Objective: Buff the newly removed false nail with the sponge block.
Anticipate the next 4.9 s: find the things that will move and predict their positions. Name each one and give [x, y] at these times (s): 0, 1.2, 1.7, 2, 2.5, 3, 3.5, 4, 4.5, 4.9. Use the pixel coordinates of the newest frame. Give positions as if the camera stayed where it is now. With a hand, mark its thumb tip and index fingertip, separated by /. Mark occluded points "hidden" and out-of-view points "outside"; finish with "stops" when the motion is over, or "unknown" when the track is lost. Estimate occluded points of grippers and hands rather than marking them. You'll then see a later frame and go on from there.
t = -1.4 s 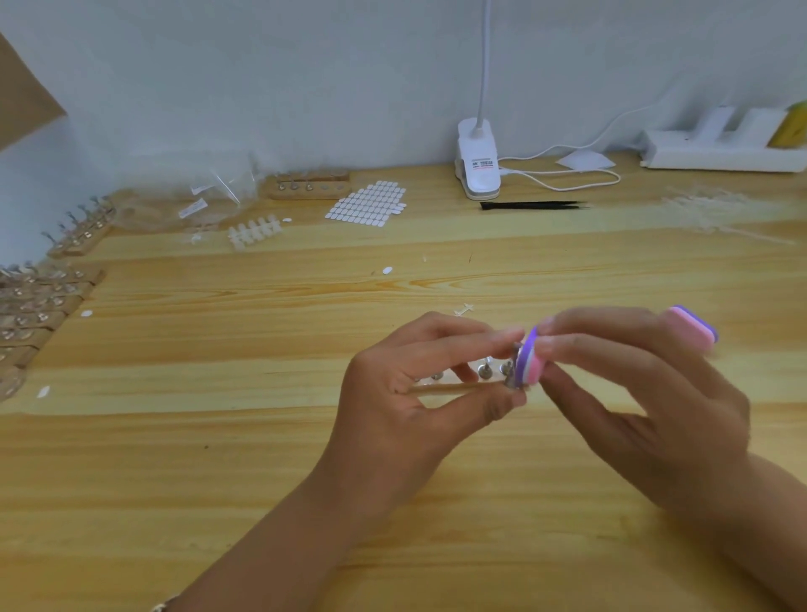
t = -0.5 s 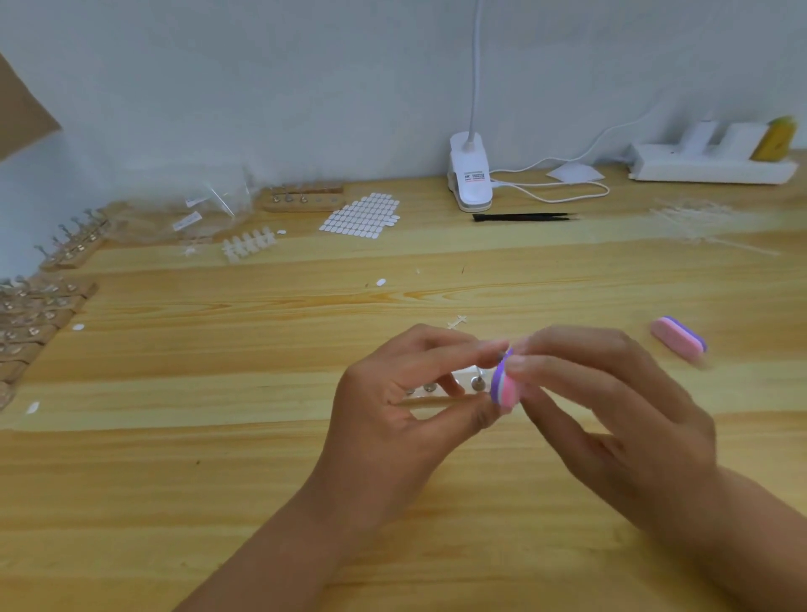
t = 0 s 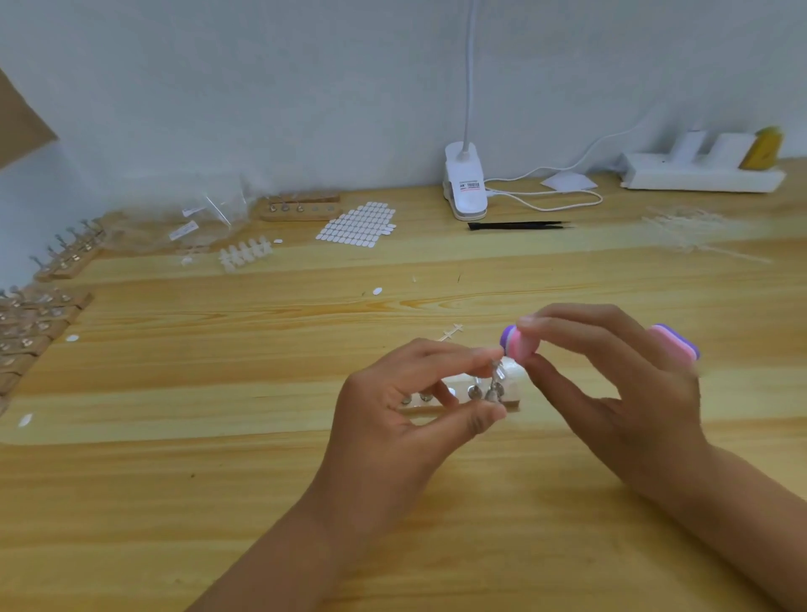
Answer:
pink and purple sponge buffer block: [517, 342] [515, 342] [519, 348] [506, 363] [506, 363] [508, 359] [486, 395] [504, 365] [480, 394] [498, 372]
clear false nail on metal stand: [496, 379] [486, 372] [466, 351] [452, 343] [472, 356] [484, 384] [476, 371] stops
left hand: [502, 403]/[502, 342] [499, 399]/[498, 342] [477, 377]/[468, 315] [461, 370]/[460, 322] [456, 367]/[480, 336] [479, 390]/[497, 396] [478, 377]/[498, 394] [466, 376]/[493, 400] stops
right hand: [530, 338]/[531, 314] [529, 347]/[523, 327] [535, 348]/[525, 328] [522, 365]/[508, 346] [518, 368]/[509, 348] [524, 364]/[517, 338] [512, 383]/[490, 368] [526, 359]/[512, 339] [510, 380]/[489, 363] [521, 365]/[502, 350]

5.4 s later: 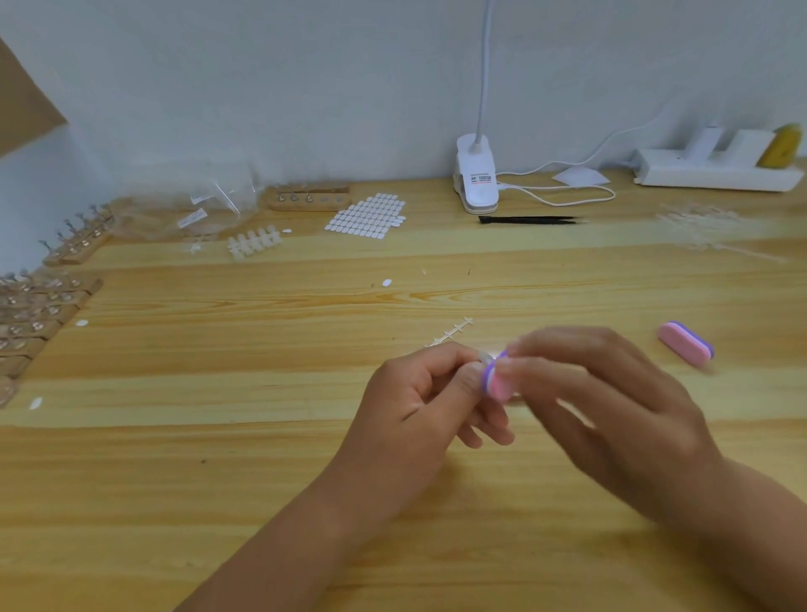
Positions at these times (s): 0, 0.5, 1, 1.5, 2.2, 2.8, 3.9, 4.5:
pink and purple sponge buffer block: [498, 377] [515, 394] [517, 358] [503, 372] [498, 378] [511, 362] [508, 379] [537, 343]
right hand: [526, 369]/[504, 351] [525, 383]/[518, 367] [535, 357]/[516, 337] [526, 365]/[509, 345] [520, 370]/[504, 352] [530, 361]/[514, 340] [529, 371]/[515, 351] [552, 348]/[556, 319]

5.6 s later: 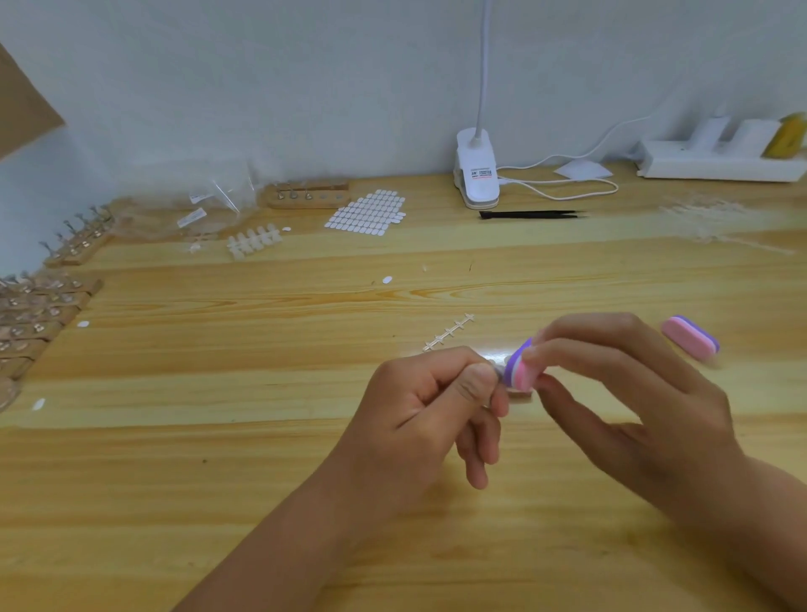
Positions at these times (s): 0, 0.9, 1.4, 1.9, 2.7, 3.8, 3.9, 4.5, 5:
pink and purple sponge buffer block: [521, 366] [526, 367] [512, 382] [502, 396] [525, 369] [514, 372] [518, 363] [511, 364] [496, 375]
left hand: [484, 365]/[499, 416] [493, 363]/[495, 417] [491, 359]/[500, 408] [492, 358]/[506, 403] [485, 350]/[510, 391] [495, 361]/[512, 374] [492, 360]/[505, 375] [492, 359]/[497, 365] [492, 362]/[490, 361]
right hand: [543, 361]/[530, 349] [548, 360]/[537, 342] [533, 371]/[513, 366] [517, 382]/[512, 364] [540, 361]/[526, 355] [559, 352]/[530, 331] [559, 346]/[530, 323] [550, 352]/[514, 332] [539, 359]/[498, 346]

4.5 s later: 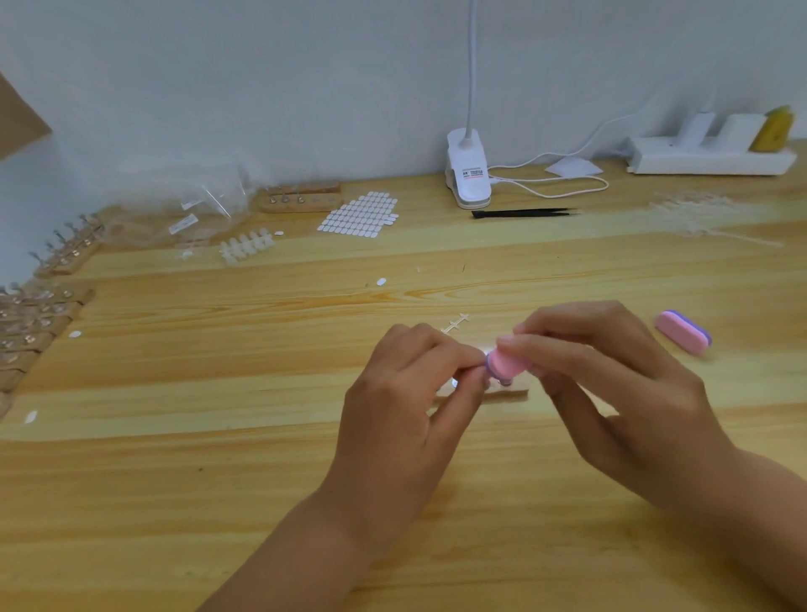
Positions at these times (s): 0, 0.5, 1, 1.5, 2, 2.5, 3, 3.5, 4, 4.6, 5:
pink and purple sponge buffer block: [506, 363] [491, 374] [512, 360] [528, 336] [488, 393] [535, 329] [522, 344] [527, 352] [563, 364] [544, 331] [521, 347]
clear false nail on metal stand: [484, 360] [485, 361] [486, 363] [494, 362] [487, 359] [482, 356] [452, 373] stops
clear false nail on metal stand: hidden hidden hidden hidden hidden [484, 376] [484, 376] [484, 376] [493, 378] [495, 360] [498, 361]
left hand: [486, 359]/[492, 364] [486, 361]/[485, 361] [486, 360]/[492, 367] [492, 364]/[508, 371] [509, 377]/[518, 368] [477, 354]/[493, 355] [456, 375]/[466, 365] [459, 378]/[461, 373] [495, 376]/[494, 350] [507, 383]/[502, 331] [516, 386]/[516, 331]
right hand: [544, 350]/[508, 331] [533, 358]/[492, 345] [546, 349]/[511, 339] [558, 331]/[531, 319] [536, 365]/[495, 354] [561, 324]/[537, 307] [539, 348]/[517, 331] [494, 362]/[493, 343] [502, 365]/[491, 363] [543, 350]/[527, 326] [531, 344]/[530, 304]

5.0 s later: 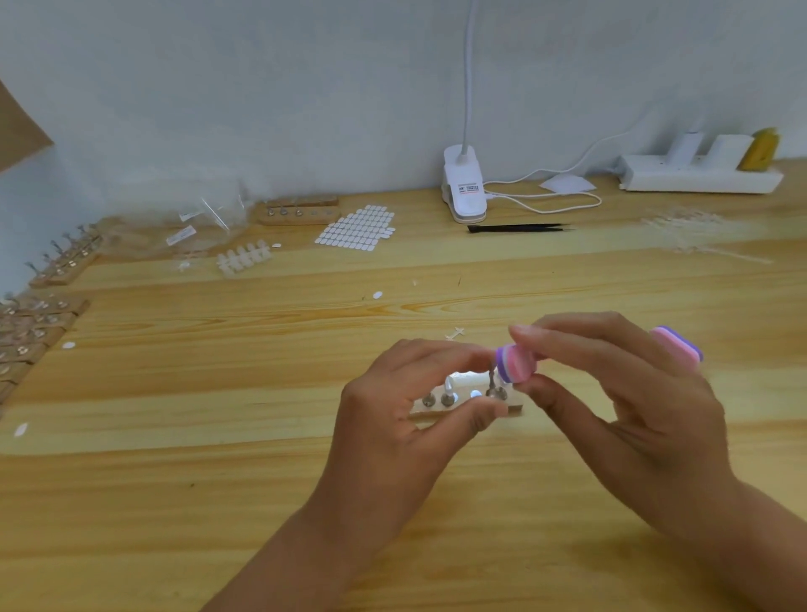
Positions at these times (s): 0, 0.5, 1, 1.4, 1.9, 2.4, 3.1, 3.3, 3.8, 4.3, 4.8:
pink and purple sponge buffer block: [514, 363] [508, 362] [497, 381] [523, 348] [511, 364] [507, 383] [493, 392] [496, 386] [511, 355] [495, 383] [519, 366]
left hand: [510, 402]/[510, 348] [511, 402]/[507, 352] [510, 409]/[506, 357] [497, 396]/[497, 350] [510, 399]/[503, 355] [516, 402]/[510, 351] [518, 414]/[516, 367] [517, 413]/[509, 361] [508, 418]/[502, 372] [516, 415]/[511, 362] [515, 408]/[508, 360]
right hand: [525, 360]/[523, 321] [519, 363]/[524, 330] [519, 373]/[511, 347] [525, 357]/[530, 334] [524, 363]/[520, 341] [530, 371]/[517, 348] [523, 372]/[494, 356] [523, 371]/[492, 356] [536, 355]/[509, 331] [518, 376]/[495, 353] [529, 363]/[522, 341]

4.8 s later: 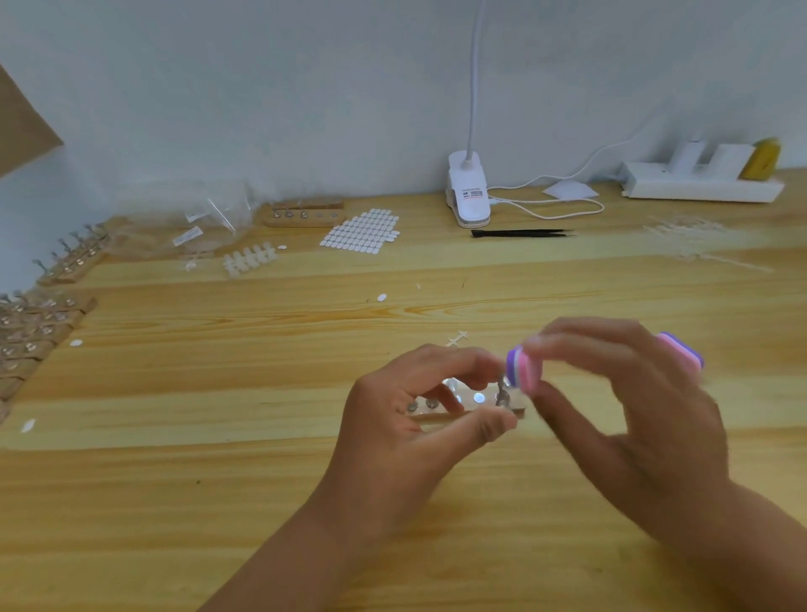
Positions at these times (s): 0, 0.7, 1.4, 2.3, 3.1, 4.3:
pink and purple sponge buffer block: [523, 368] [515, 383] [523, 351] [511, 358] [489, 389] [525, 350]
clear false nail on metal stand: [502, 389] [497, 383] [493, 376] [487, 393] hidden [492, 367]
left hand: [520, 409]/[513, 362] [520, 408]/[516, 360] [509, 399]/[507, 361] [508, 419]/[501, 375] [507, 419]/[505, 379] [505, 395]/[504, 353]
right hand: [533, 366]/[527, 344] [535, 372]/[525, 350] [538, 355]/[527, 331] [543, 358]/[514, 331] [527, 377]/[489, 356] [539, 355]/[532, 334]

